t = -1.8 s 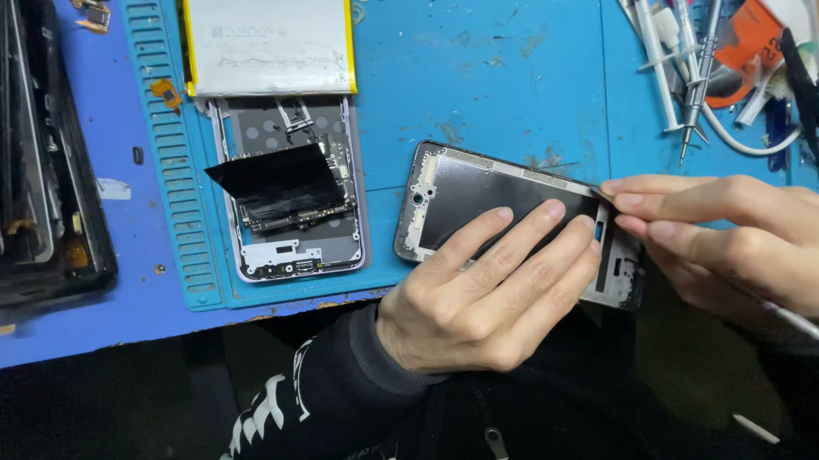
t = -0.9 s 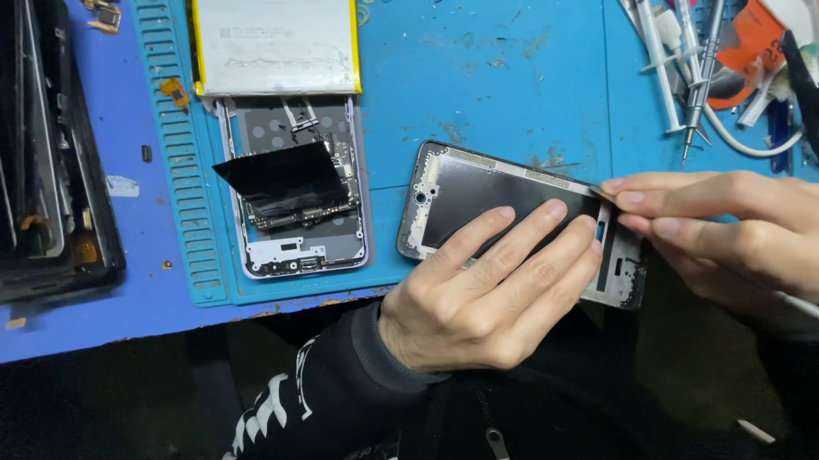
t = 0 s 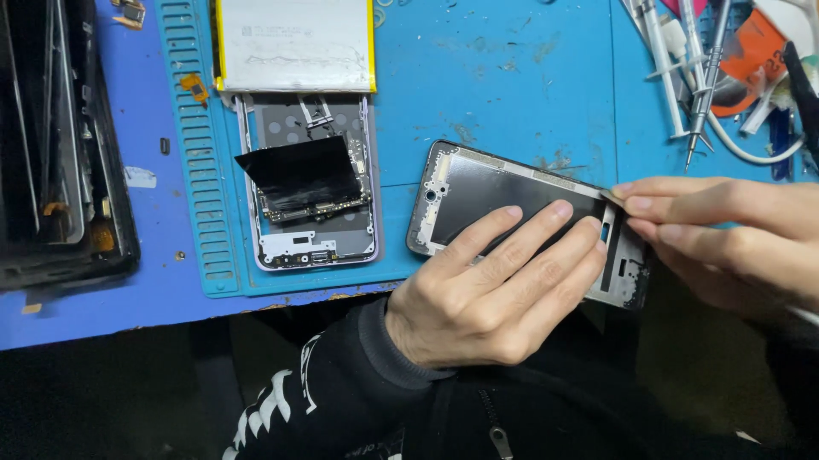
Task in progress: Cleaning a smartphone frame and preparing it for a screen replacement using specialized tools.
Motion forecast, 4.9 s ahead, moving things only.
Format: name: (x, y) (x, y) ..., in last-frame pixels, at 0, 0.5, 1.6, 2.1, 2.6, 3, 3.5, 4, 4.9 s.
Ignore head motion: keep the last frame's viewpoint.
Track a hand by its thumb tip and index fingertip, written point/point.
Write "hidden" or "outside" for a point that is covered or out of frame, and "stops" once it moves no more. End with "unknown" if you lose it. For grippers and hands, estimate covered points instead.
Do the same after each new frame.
black and silver phone screen frame: (532, 225) (529, 225) (533, 226) (538, 224) (546, 241) (542, 235) stops
double-ended metal spatula: (736, 275) hidden (650, 209) (799, 99) (763, 164) (727, 280) (716, 281) (718, 283) (711, 288)
left hand: (558, 271)/(584, 248) (557, 271)/(583, 246) (571, 271)/(595, 243) (563, 272)/(593, 246) (580, 290)/(606, 266) (580, 277)/(602, 259) (579, 279)/(600, 258) (579, 280)/(600, 259) (575, 285)/(598, 264)
right hand: (672, 237)/(661, 223) (714, 192)/(681, 174) (618, 184)/(627, 163) (698, 129)/(731, 101) (681, 149)/(681, 137) (653, 227)/(649, 239) (645, 228)/(645, 240) (639, 234)/(646, 243) (614, 235)/(638, 232)

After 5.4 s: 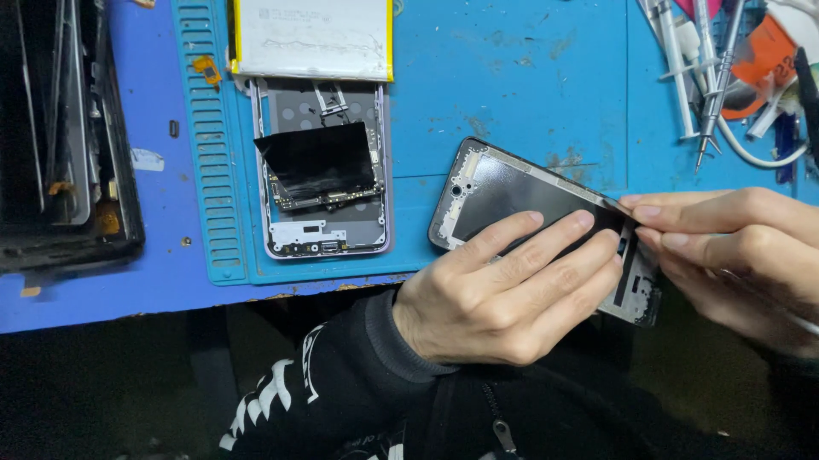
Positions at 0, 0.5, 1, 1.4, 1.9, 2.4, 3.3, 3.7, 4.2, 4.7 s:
double-ended metal spatula: (729, 276) (713, 270) (728, 272) (709, 265) (721, 264) (720, 265) (700, 264) (719, 260) (691, 267) (719, 263)
left hand: (589, 282)/(612, 258) (586, 278)/(609, 258) (591, 277)/(615, 257) (588, 278)/(615, 257) (588, 280)/(610, 259) (586, 283)/(613, 259) (583, 284)/(609, 260) (582, 283)/(608, 260) (578, 285)/(606, 261) (608, 313)/(628, 268)
right hand: (637, 236)/(667, 242) (621, 232)/(653, 231) (630, 229)/(658, 228) (621, 229)/(642, 222) (627, 228)/(652, 223) (632, 235)/(656, 228) (617, 223)/(637, 215) (620, 227)/(644, 220) (612, 231)/(630, 224) (629, 235)/(650, 224)

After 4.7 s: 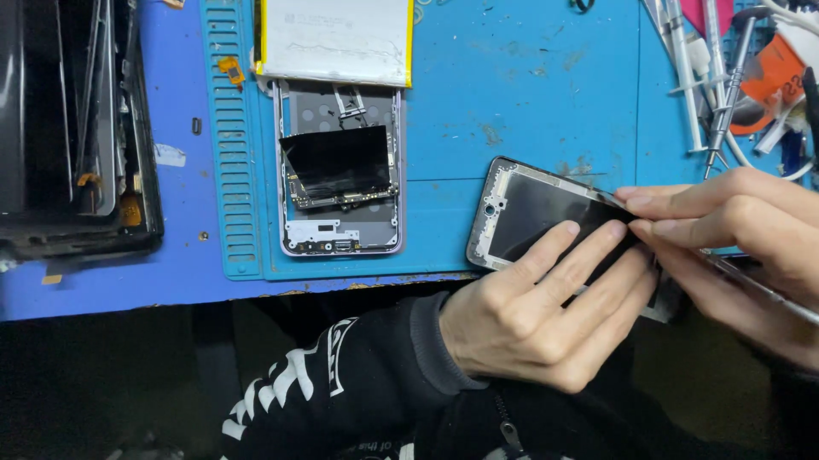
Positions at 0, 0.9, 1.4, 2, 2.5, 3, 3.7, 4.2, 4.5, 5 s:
black and silver phone screen frame: (580, 240) (595, 247) (593, 247) stops
double-ended metal spatula: (729, 268) (727, 272) (710, 262) (712, 266) (737, 268) (697, 267) (718, 262) (695, 259) (696, 259) (708, 271)
left hand: (620, 314)/(641, 270) (566, 288)/(602, 255) (563, 291)/(601, 254) (563, 290)/(601, 256) (575, 287)/(599, 258) (561, 288)/(600, 254) (568, 284)/(599, 255) (562, 289)/(600, 252) (564, 287)/(600, 254) (576, 291)/(603, 257)
right hand: (641, 239)/(662, 229) (639, 239)/(655, 234) (627, 224)/(647, 218) (628, 228)/(642, 219) (639, 237)/(653, 231) (625, 233)/(629, 219) (629, 231)/(645, 223) (609, 222)/(626, 210) (611, 221)/(625, 209) (615, 233)/(618, 220)

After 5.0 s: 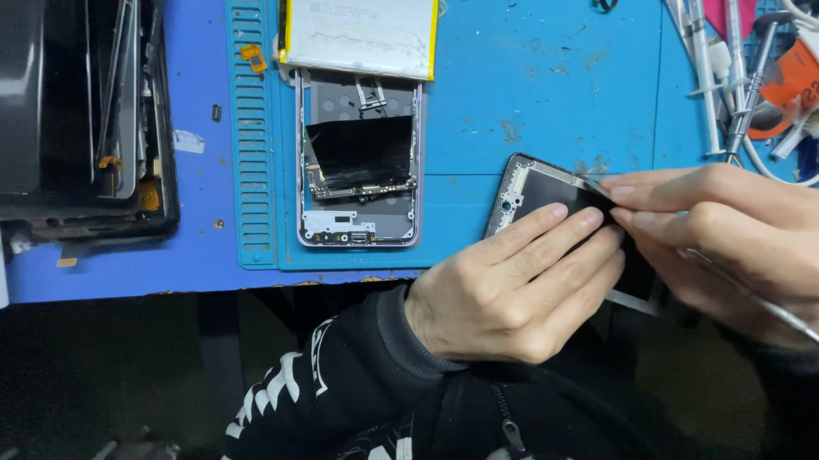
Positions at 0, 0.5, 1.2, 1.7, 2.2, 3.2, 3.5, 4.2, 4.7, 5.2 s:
double-ended metal spatula: (714, 267) (722, 268) (794, 182) (686, 164) (633, 216) (632, 203) (742, 134) (773, 178) (758, 206) (741, 222)
left hand: (586, 284)/(613, 252) (590, 282)/(609, 254) (582, 281)/(614, 256) (591, 290)/(623, 255) (579, 289)/(625, 251) (582, 293)/(626, 263) (590, 286)/(623, 266) (604, 288)/(627, 264) (594, 288)/(622, 265) (592, 287)/(617, 265)
right hand: (624, 230)/(628, 217) (636, 237)/(640, 224) (694, 195)/(676, 174) (616, 203)/(618, 180) (626, 191)/(620, 167) (634, 200)/(617, 176) (691, 155)/(705, 158) (699, 176)/(673, 181) (647, 194)/(683, 186) (635, 205)/(665, 200)

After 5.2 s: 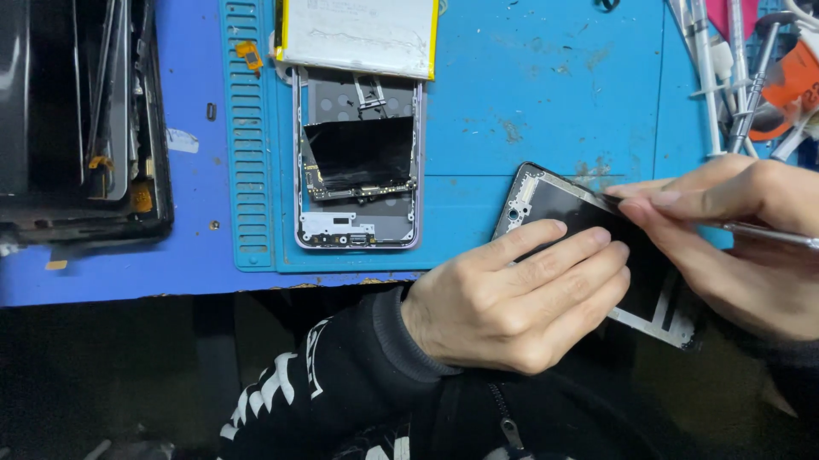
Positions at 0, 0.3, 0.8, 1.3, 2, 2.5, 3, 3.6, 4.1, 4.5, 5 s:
double-ended metal spatula: (742, 227) (762, 216) (712, 292) (702, 290) (692, 287) (686, 277) (709, 273) (702, 272) (679, 278) (706, 274) (698, 281)
left hand: (591, 292)/(617, 269) (594, 294)/(618, 269) (592, 291)/(619, 271) (588, 293)/(615, 272) (583, 301)/(609, 277) (579, 296)/(604, 273) (582, 299)/(608, 275) (580, 298)/(606, 274) (579, 301)/(607, 274) (581, 298)/(607, 274) (574, 303)/(609, 277)
right hand: (635, 208)/(666, 203) (640, 192)/(666, 182) (627, 234)/(628, 221) (629, 241)/(621, 224) (630, 243)/(609, 219) (618, 235)/(605, 213) (623, 242)/(619, 218) (625, 247)/(616, 222) (614, 235)/(608, 214) (619, 243)/(615, 223) (609, 234)/(618, 216)

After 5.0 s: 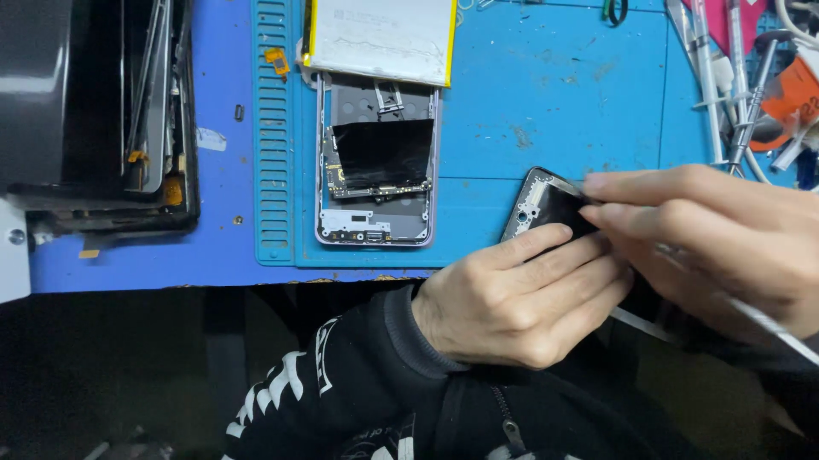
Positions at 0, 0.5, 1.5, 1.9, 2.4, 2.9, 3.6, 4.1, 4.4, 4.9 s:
black and silver phone screen frame: (608, 262) (611, 260) (608, 257) (614, 256) (619, 257) (623, 260) (625, 259) (612, 251) (607, 249) (602, 250)
double-ended metal spatula: (701, 276) (662, 179) (747, 125) (799, 127) (784, 202) (670, 173) stops
black tweezers: hidden hidden hidden hidden hidden outside (797, 154) (745, 197) (723, 205) (739, 226)
left hand: (583, 296)/(617, 271) (596, 296)/(623, 270) (601, 293)/(626, 270) (600, 290)/(625, 267) (605, 286)/(631, 265) (604, 291)/(635, 270) (600, 287)/(636, 266) (603, 283)/(628, 258) (599, 287)/(622, 259) (592, 285)/(617, 258)
right hand: (615, 233)/(624, 215) (621, 181)/(595, 155) (708, 166)/(718, 178) (709, 161)/(727, 142) (690, 190)/(680, 195) (750, 193)/(769, 170) (777, 171)/(805, 137) (762, 188)/(781, 150) (653, 207)/(653, 191) (670, 223)/(684, 207)

